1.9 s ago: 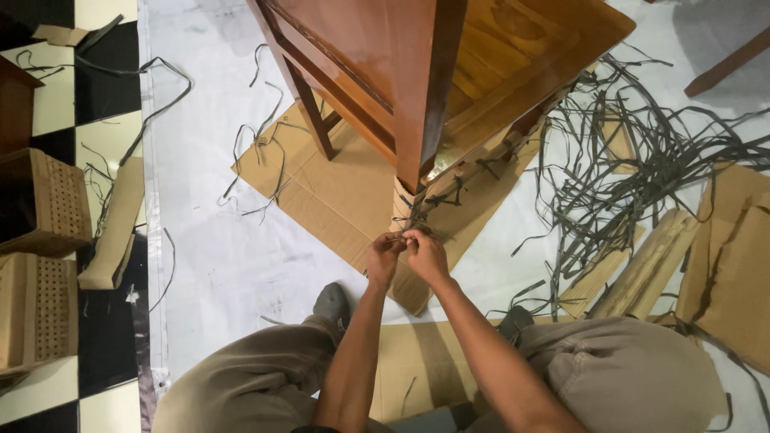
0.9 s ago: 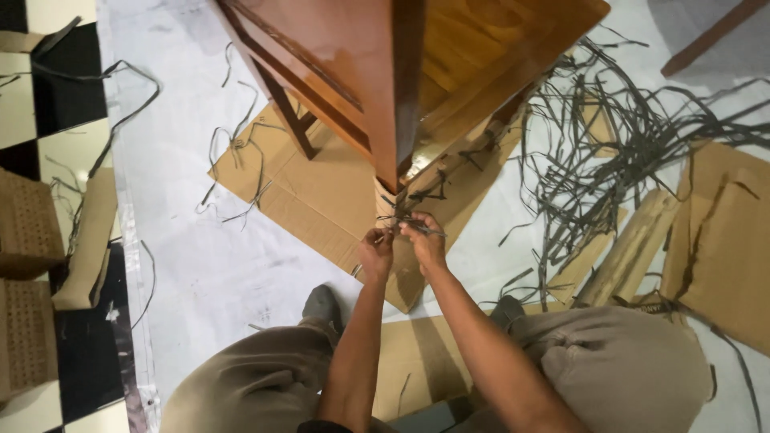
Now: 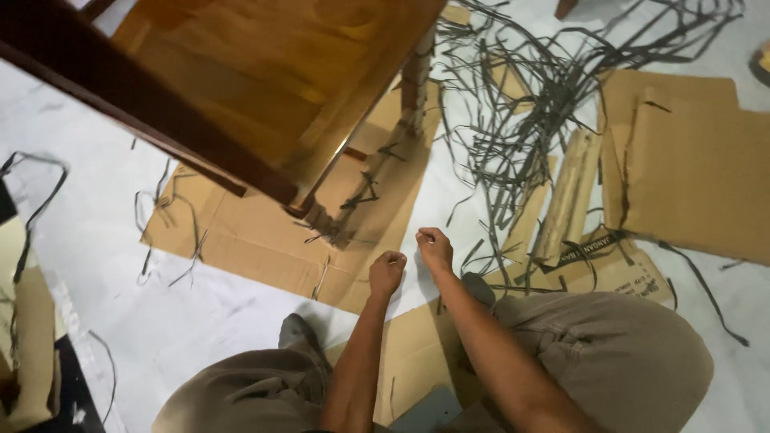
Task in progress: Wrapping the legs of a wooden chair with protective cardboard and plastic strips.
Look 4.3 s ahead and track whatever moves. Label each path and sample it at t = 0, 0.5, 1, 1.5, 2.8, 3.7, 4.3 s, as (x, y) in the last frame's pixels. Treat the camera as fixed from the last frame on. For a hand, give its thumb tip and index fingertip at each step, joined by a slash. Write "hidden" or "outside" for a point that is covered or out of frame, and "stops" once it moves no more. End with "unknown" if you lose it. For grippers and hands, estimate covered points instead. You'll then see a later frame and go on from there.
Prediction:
black plastic strip: (458, 204) (458, 204) (458, 204) (458, 204) (360, 263) (402, 216) (353, 240)
left hand: (406, 259)/(403, 258) (423, 274)/(418, 266) (422, 274)/(417, 267) (426, 277)/(421, 266) (369, 275)/(370, 273) (316, 226)/(317, 221) (332, 239)/(327, 239)
right hand: (417, 234)/(420, 230) (440, 251)/(443, 235) (442, 249)/(447, 235) (445, 239)/(447, 224) (366, 263)/(366, 259) (409, 213)/(409, 219) (352, 231)/(349, 231)

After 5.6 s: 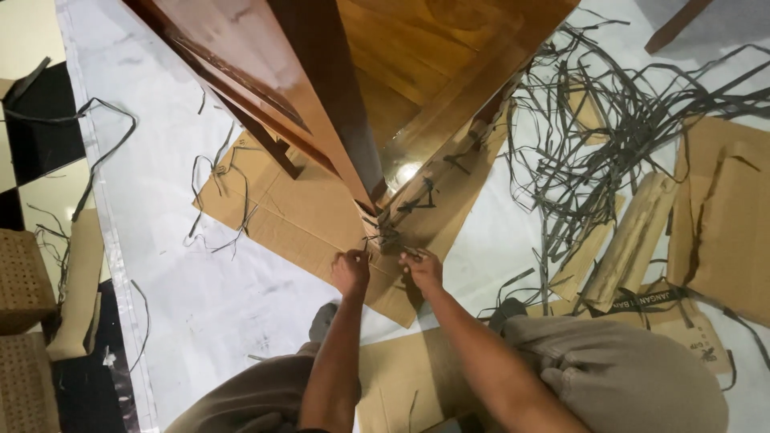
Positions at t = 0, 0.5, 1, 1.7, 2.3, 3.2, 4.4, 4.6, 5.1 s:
left hand: (366, 253)/(362, 255) (377, 256)/(375, 257) (385, 255)/(383, 254) (391, 254)/(389, 255) (392, 261)/(390, 255) (363, 237)/(379, 241) (385, 253)/(385, 243) (389, 257)/(387, 245) (382, 255)/(381, 251)
right hand: (400, 255)/(404, 253) (403, 263)/(405, 261) (398, 267)/(399, 264) (399, 271)/(398, 263) (387, 249)/(391, 247) (389, 250)/(390, 248) (392, 252)/(389, 248) stops

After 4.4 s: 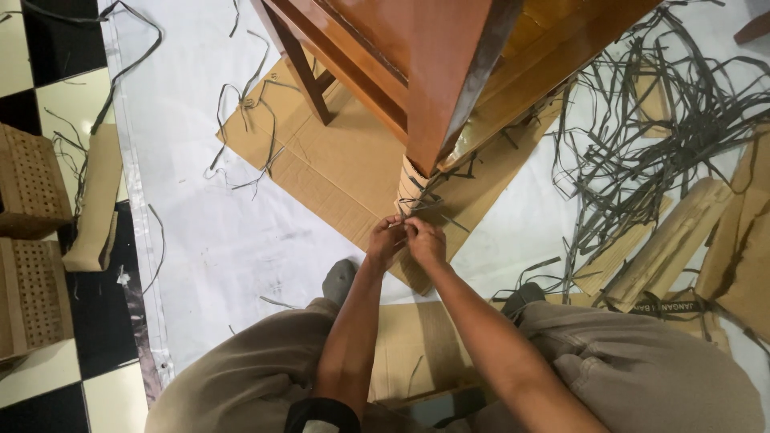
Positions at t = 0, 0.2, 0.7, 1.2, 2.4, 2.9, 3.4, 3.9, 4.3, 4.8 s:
left hand: (401, 227)/(402, 218) (404, 233)/(404, 220) (399, 229)/(398, 226) (392, 224)/(391, 226) (398, 230)/(398, 228) (408, 229)/(409, 232) (412, 237)/(411, 231) (406, 238)/(407, 235) (403, 241)/(407, 235) (397, 230)/(399, 226)
right hand: (408, 228)/(405, 223) (409, 230)/(405, 225) (411, 231)/(409, 225) (422, 227)/(423, 225) (425, 226)/(425, 224) (409, 241)/(409, 236) (405, 224)/(416, 224) (413, 227)/(414, 224) (408, 229)/(409, 225) (411, 231)/(406, 227)

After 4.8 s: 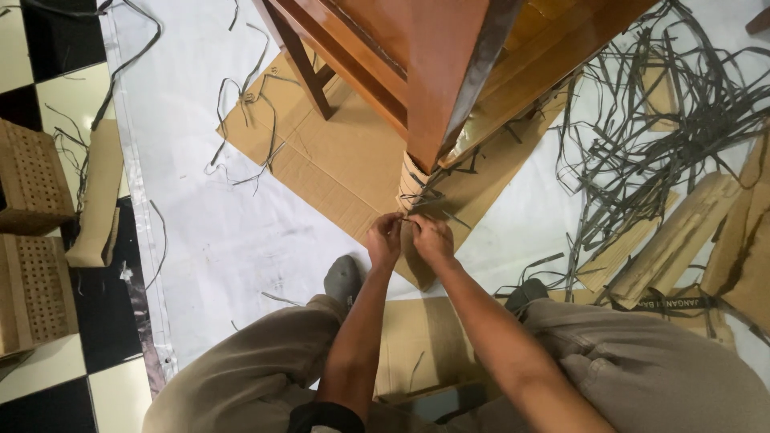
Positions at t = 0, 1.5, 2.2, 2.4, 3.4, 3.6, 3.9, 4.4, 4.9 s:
black plastic strip: (408, 213) (412, 210) (412, 210) (410, 210) (416, 203) (418, 202) (418, 201) (423, 219) (423, 219)
left hand: (397, 222)/(399, 217) (405, 219)/(408, 221) (409, 227)/(406, 220) (408, 226)/(407, 221) (409, 213)/(406, 211) (409, 211)/(406, 209) (407, 212)/(405, 208) (378, 162)/(375, 160) (290, 22)/(283, 1)
right hand: (412, 223)/(406, 219) (415, 220)/(411, 216) (414, 224)/(410, 220) (413, 224)/(410, 221) (419, 214)/(420, 209) (421, 216)/(423, 210) (429, 228)/(430, 221) (475, 193)/(481, 187) (502, 121)/(526, 102)

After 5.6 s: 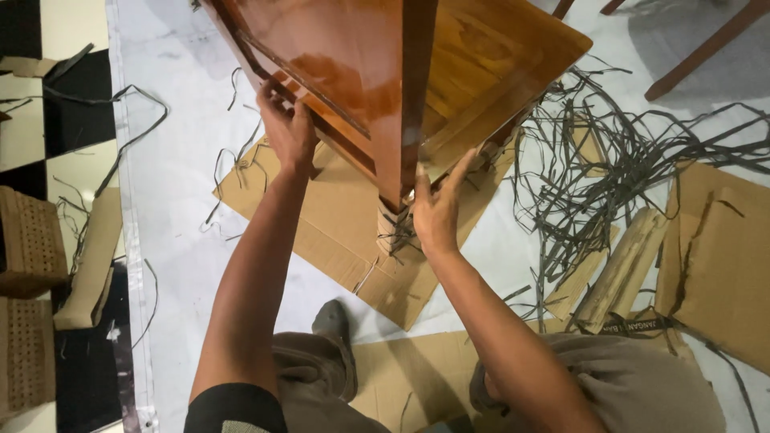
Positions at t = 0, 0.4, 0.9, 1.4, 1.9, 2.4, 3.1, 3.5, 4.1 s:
wooden chair: (403, 87) (401, 83) (398, 71) (370, 60) (367, 74) (375, 93) (385, 94) (393, 92) (403, 100)
flat cardboard sheet: (359, 223) (360, 219) (363, 204) (364, 200) (360, 204) (372, 207) (375, 213) (379, 205) (376, 215)
left hand: (298, 101)/(276, 80) (303, 90)/(292, 100) (311, 79)/(311, 93) (333, 99)/(330, 113) (329, 122)/(315, 144) (230, 108)/(248, 100) (249, 112)/(274, 130) (287, 135)/(287, 127) (317, 154)/(309, 139)
right hand: (422, 174)/(475, 152) (425, 163)/(478, 141) (437, 143)/(486, 119) (469, 126)/(497, 93) (482, 121)/(487, 98) (461, 159)/(495, 141) (446, 150)/(512, 138) (490, 105)/(528, 93) (456, 127)/(481, 116)

